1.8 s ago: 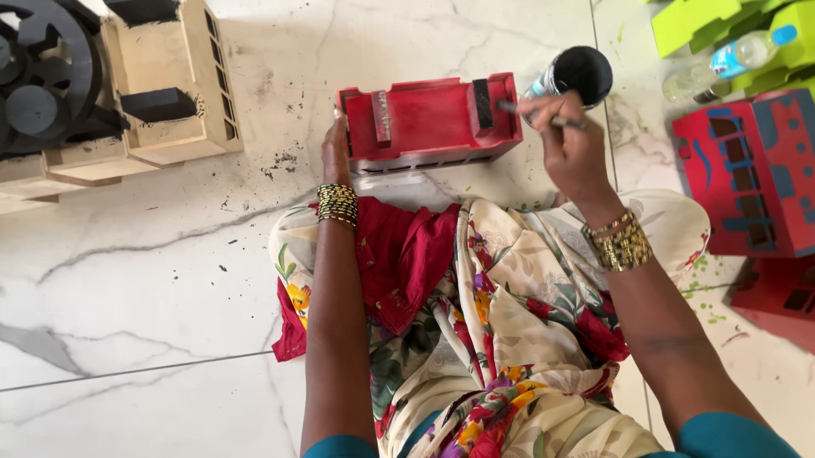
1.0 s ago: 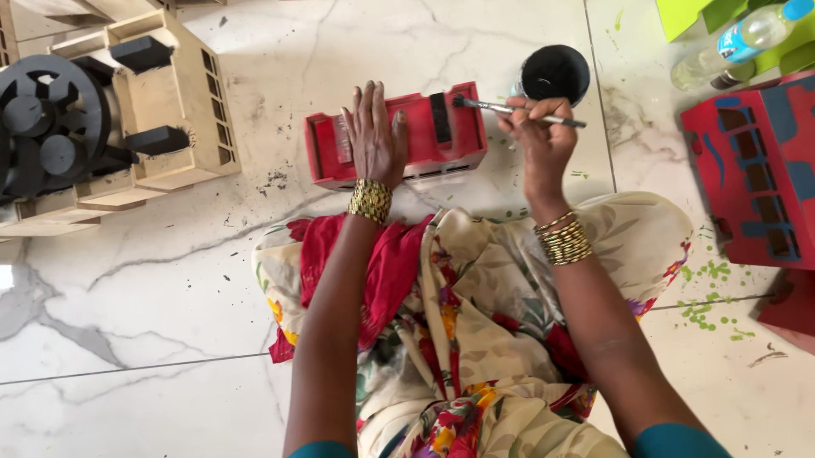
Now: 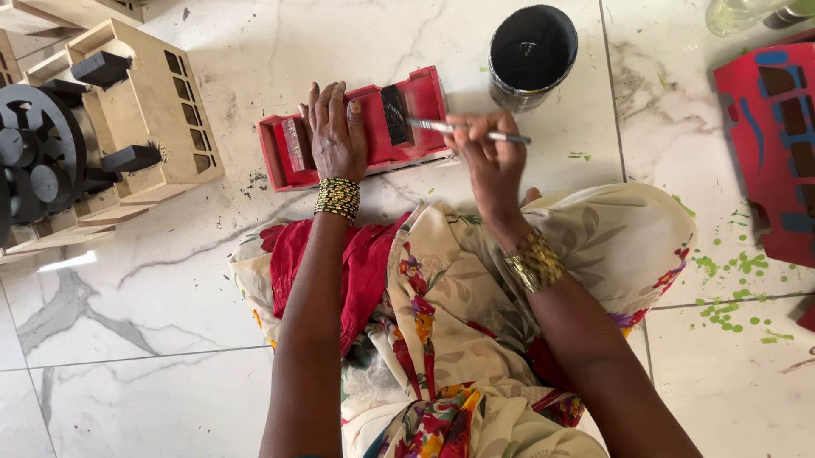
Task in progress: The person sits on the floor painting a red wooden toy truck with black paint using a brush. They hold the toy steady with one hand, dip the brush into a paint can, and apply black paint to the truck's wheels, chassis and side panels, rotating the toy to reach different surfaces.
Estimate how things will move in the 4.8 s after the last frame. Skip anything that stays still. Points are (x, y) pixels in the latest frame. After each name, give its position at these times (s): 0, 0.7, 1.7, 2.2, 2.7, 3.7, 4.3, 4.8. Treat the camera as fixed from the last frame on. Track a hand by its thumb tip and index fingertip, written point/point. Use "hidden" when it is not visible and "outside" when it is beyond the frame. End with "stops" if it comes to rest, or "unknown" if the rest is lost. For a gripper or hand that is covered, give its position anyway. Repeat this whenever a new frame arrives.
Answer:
thin paintbrush: (467, 131) (471, 124) (457, 98) (463, 95) (477, 126) (582, 30) (541, 49) (588, 65)
left hand: (354, 105)/(341, 83) (352, 103)/(341, 83) (354, 103)/(341, 82) (354, 103)/(341, 82) (354, 103)/(341, 83) (233, 172)/(246, 157) (251, 144)/(278, 134) (252, 144)/(281, 133)
right hand: (461, 128)/(474, 131) (467, 125)/(478, 129) (455, 94)/(458, 95) (463, 94)/(467, 95) (473, 119)/(483, 119) (579, 27)/(588, 25) (530, 50)/(531, 48) (608, 60)/(618, 60)

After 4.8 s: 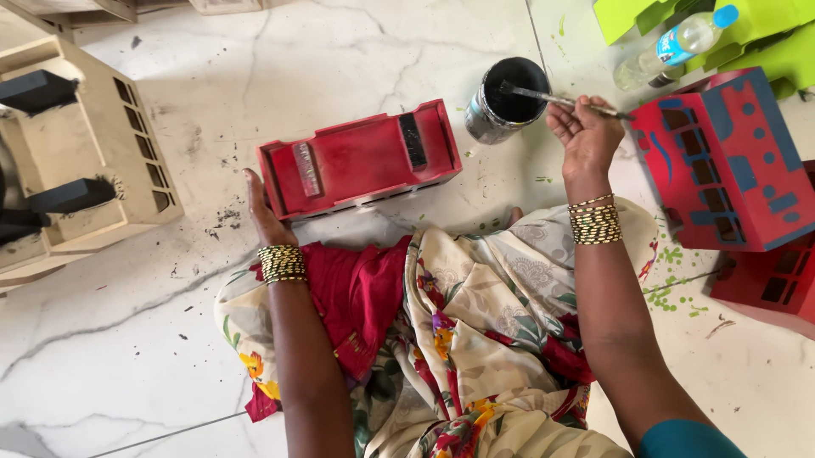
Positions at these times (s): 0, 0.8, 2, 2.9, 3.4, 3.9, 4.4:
thin paintbrush: (565, 103) (473, 155) (422, 198) (424, 194) (424, 194) (430, 190) (437, 222)
left hand: (244, 174)/(268, 164) (264, 176)/(262, 164) (290, 194)/(267, 173) stops
right hand: (582, 99)/(588, 99) (466, 155)/(474, 150) (432, 206)/(417, 214) (436, 198)/(422, 202) (435, 198)/(420, 204) (448, 200)/(427, 203) (465, 243)/(442, 242)

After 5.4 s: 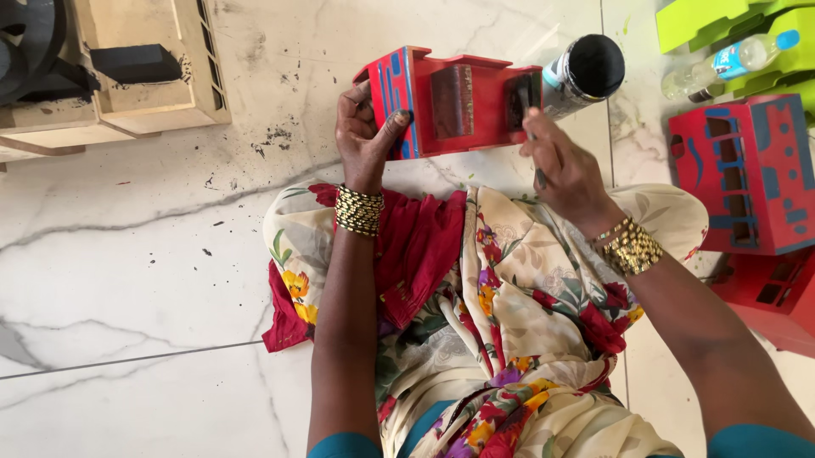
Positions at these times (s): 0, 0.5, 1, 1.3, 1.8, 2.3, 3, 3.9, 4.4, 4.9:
red wooden toy truck: (448, 103) (449, 106) (450, 104) (445, 103) (429, 107) (423, 113) (431, 107) (431, 65) (445, 48) (463, 49)
thin paintbrush: (534, 137) (533, 159) (560, 159) (594, 128) (679, 46) (627, 62) (653, 71) (664, 90) (569, 113) (517, 112)
left hand: (403, 112)/(375, 85) (405, 115)/(375, 85) (401, 110)/(372, 84) (380, 104)/(360, 87) (321, 88)/(335, 94) (343, 97)/(347, 103) (340, 90)/(349, 88) (449, 45)/(400, 1) outside outside
right hand: (540, 147)/(534, 146) (551, 173)/(540, 168) (568, 166)/(560, 163) (592, 141)/(587, 140) (683, 43)/(702, 49) (617, 63)/(627, 59) (651, 65)/(662, 64) (658, 83)/(687, 78) (561, 113)/(575, 107) (501, 114)/(509, 110)

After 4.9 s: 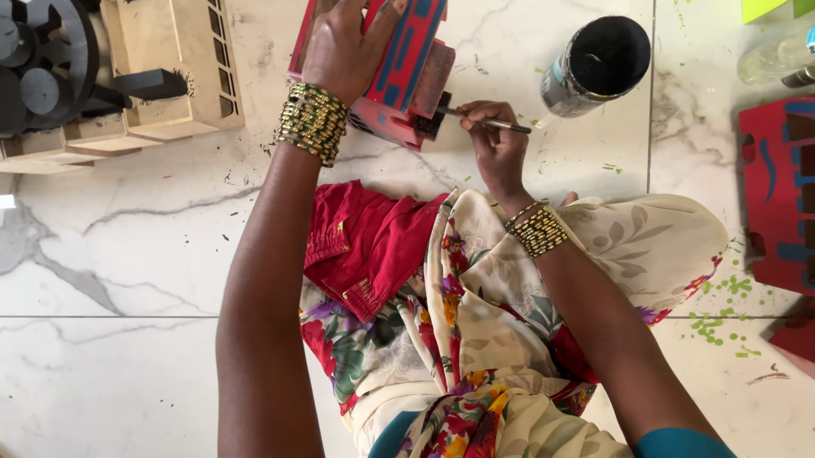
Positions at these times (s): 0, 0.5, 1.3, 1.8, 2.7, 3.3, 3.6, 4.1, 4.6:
thin paintbrush: (483, 120) (471, 130) (473, 115) (450, 141) (454, 132) (467, 132) (472, 132) (481, 121) (485, 112)
left hand: (395, 8)/outside (398, 7)/outside (400, 8)/outside (397, 11)/outside (392, 7)/outside stops
right hand: (467, 122)/(472, 118) (457, 131)/(456, 130) (461, 116)/(454, 119) (445, 140)/(442, 140) (452, 132)/(449, 133) (461, 133)/(458, 135) (468, 131)/(465, 136) (472, 124)/(471, 127) (484, 112)/(474, 117)

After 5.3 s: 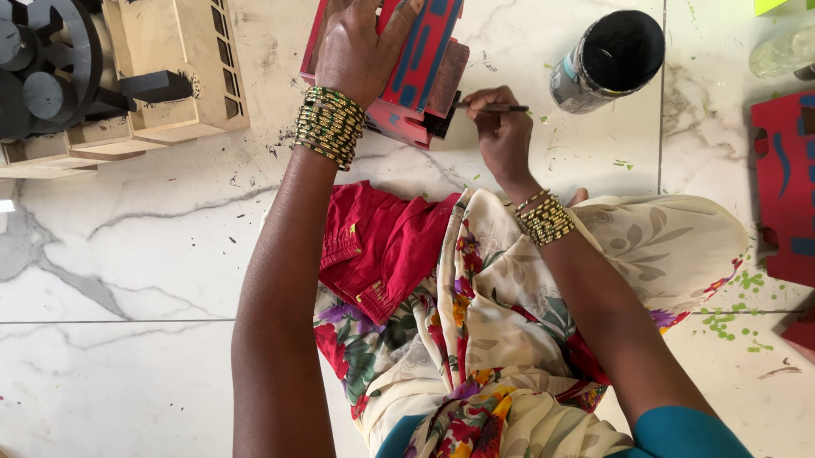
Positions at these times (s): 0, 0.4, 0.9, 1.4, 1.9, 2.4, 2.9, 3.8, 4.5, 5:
thin paintbrush: (490, 107) (489, 112) (479, 101) (478, 98) (459, 133) (481, 130) (505, 100) (502, 79) (489, 117) (464, 136)
left hand: (414, 4)/outside (414, 6)/outside (409, 9)/outside (410, 12)/outside (409, 4)/(391, 0) (408, 5)/(389, 4) (410, 8)/outside (407, 10)/(382, 8) (406, 4)/(389, 2) outside/(376, 21)
right hand: (473, 108)/(476, 108) (473, 112)/(470, 111) (469, 105)/(463, 99) (469, 103)/(460, 99) (460, 133)/(456, 133) (485, 126)/(482, 130) (500, 106)/(494, 106) (489, 77)/(492, 78) (478, 118)/(477, 120) (460, 134)/(459, 136)

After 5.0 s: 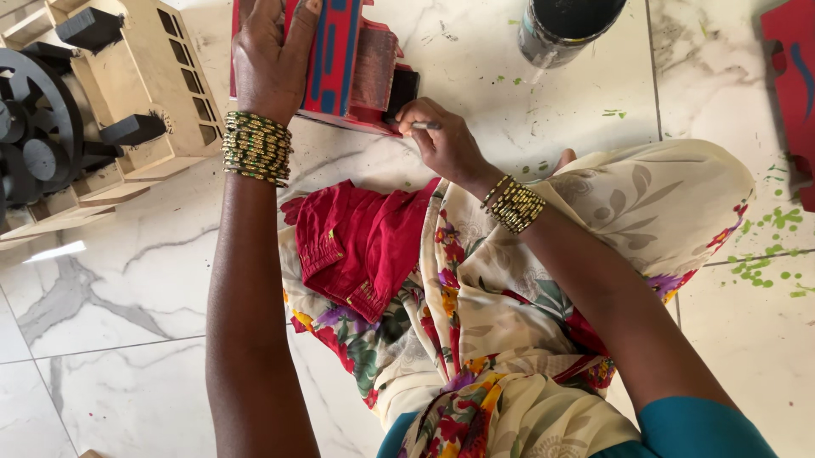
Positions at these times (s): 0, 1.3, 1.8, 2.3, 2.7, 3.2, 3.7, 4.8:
red wooden toy truck: (322, 61) (323, 61) (323, 61) (324, 63) (324, 63) (321, 62) (323, 61) (351, 72)
thin paintbrush: (415, 125) (480, 56) (482, 108) (476, 104) (480, 92) (450, 103) (436, 122) (560, 93)
left hand: outside/(291, 30) (312, 2)/(295, 25) (311, 0)/(290, 31) outside/(292, 25) (310, 6)/(295, 18) (312, 1)/(292, 27) (311, 4)/(302, 16) (297, 38)/(293, 21)
right hand: (412, 124)/(409, 126) (462, 57)/(470, 54) (473, 108)/(483, 105) (471, 101)/(478, 98) (475, 90)/(483, 85) (433, 105)/(438, 101) (434, 118)/(432, 120) (549, 93)/(563, 89)

